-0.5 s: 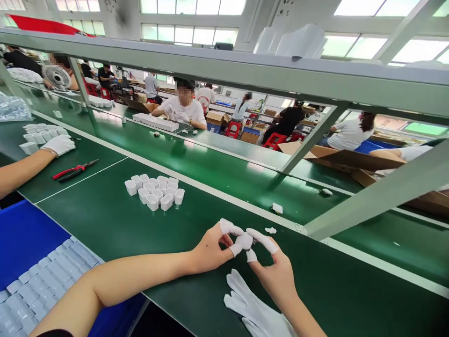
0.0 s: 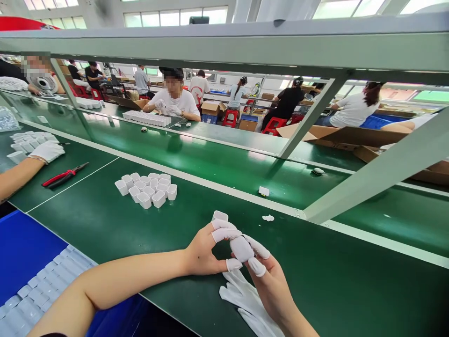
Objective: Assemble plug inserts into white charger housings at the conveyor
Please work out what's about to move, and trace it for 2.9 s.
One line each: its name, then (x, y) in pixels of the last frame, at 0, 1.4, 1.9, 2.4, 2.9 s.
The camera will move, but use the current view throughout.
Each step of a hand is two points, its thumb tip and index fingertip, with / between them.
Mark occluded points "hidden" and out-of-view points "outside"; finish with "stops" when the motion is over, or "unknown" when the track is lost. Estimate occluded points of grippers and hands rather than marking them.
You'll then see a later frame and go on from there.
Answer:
white plug insert: (241, 248) (270, 250) (266, 259) (260, 253) (249, 256)
left hand: (240, 265)/(242, 236) (245, 290)/(250, 254) (242, 298)/(259, 260) (245, 271)/(254, 261) (245, 277)/(250, 266)
right hand: (250, 256)/(241, 238) (257, 270)/(234, 256) (255, 282)/(230, 253) (249, 265)/(228, 252) (246, 269)/(227, 257)

